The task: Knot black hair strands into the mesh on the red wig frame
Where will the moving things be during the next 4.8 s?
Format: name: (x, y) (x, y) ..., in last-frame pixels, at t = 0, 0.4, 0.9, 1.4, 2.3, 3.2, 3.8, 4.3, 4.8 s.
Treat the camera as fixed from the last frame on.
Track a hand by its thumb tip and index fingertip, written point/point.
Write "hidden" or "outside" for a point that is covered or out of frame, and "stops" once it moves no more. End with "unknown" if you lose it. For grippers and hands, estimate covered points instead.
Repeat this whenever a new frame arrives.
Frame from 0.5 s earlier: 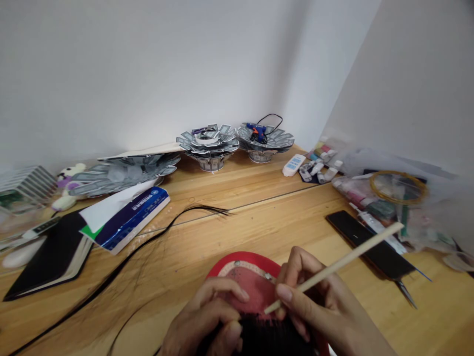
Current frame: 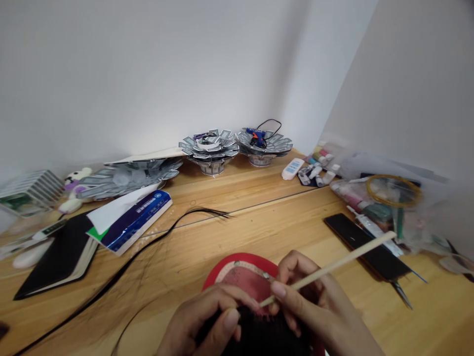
wooden-handled hair knotting needle: (328, 269) (370, 295) (373, 310) (363, 298) (342, 281) (358, 291) (351, 289) (349, 288) (332, 276)
small looped bundle of black hair: (213, 322) (256, 303) (240, 295) (244, 293) (246, 294) (247, 293) (244, 289) stops
red wig frame with mesh: (250, 295) (253, 292) (253, 304) (256, 303) (255, 305) (255, 308) (254, 312) stops
left hand: (238, 310)/(253, 326) (254, 300)/(257, 326) (244, 286)/(243, 319) (249, 286)/(247, 317) (248, 285)/(248, 320) (248, 284)/(248, 318) (248, 282)/(245, 314) stops
right hand: (267, 278)/(278, 291) (270, 296)/(264, 317) (269, 302)/(264, 322) (272, 299)/(267, 318) (268, 295)/(270, 313) (268, 302)/(268, 319) (272, 297)/(268, 312) (270, 300)/(267, 315) (269, 289)/(270, 310)

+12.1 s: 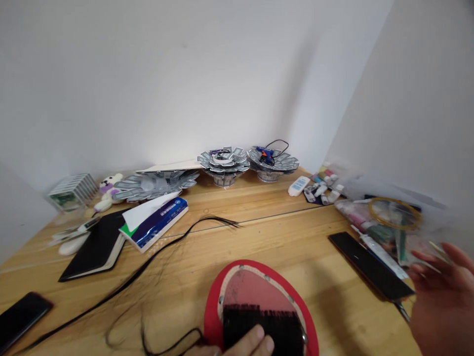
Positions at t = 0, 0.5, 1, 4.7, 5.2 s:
wooden-handled hair knotting needle: (435, 250) (289, 315) (281, 328) (295, 324) (314, 320)
red wig frame with mesh: hidden (253, 311) (250, 322) hidden hidden
right hand: (429, 255)/(420, 229) (282, 314)/(265, 307) (262, 324)/(259, 338) (279, 313)/(289, 324) (276, 303)/(286, 315)

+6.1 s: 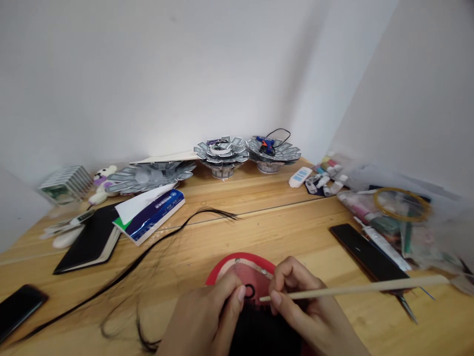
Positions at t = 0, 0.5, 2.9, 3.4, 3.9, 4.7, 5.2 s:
wooden-handled hair knotting needle: (355, 289) (355, 289) (339, 277) (328, 270) (332, 274) (315, 264) (335, 278)
small looped bundle of black hair: (248, 291) (251, 301) (165, 330) (164, 320) (214, 317) (214, 311) (243, 296)
red wig frame with mesh: (253, 300) (254, 302) (251, 291) (245, 287) (249, 289) (253, 294) (254, 295)
left hand: (240, 286)/(238, 312) (238, 296)/(242, 310) (258, 336)/(254, 336) (251, 324)/(252, 334) (246, 309)/(243, 331) (239, 302)/(241, 329) (241, 284)/(250, 307)
right hand: (270, 287)/(279, 299) (268, 291)/(280, 299) (267, 280)/(274, 294) (270, 281)/(274, 299) (272, 285)/(279, 300) (266, 280)/(273, 290) (268, 286)/(266, 300)

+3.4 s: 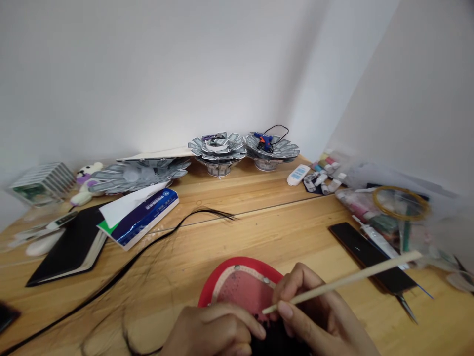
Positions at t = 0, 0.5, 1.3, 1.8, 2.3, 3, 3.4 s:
wooden-handled hair knotting needle: (341, 282) (347, 286) (326, 275) (348, 290) (349, 295) (329, 278) (340, 285)
small looped bundle of black hair: (152, 351) (212, 341) (212, 333) (245, 313) (243, 310) stops
red wig frame with mesh: (247, 302) (251, 305) (256, 310) (258, 311) (258, 315) stops
left hand: (257, 353)/outside (250, 332)/(246, 354) (242, 323)/(244, 352) (243, 299)/(253, 324) (239, 297)/(238, 331) (242, 299)/(238, 331) (244, 299)/(242, 330)
right hand: (276, 296)/(279, 314) (279, 301)/(286, 315) (272, 294)/(278, 303) (274, 301)/(271, 314) (275, 306)/(271, 321) (271, 296)/(270, 312) (273, 301)/(272, 321)

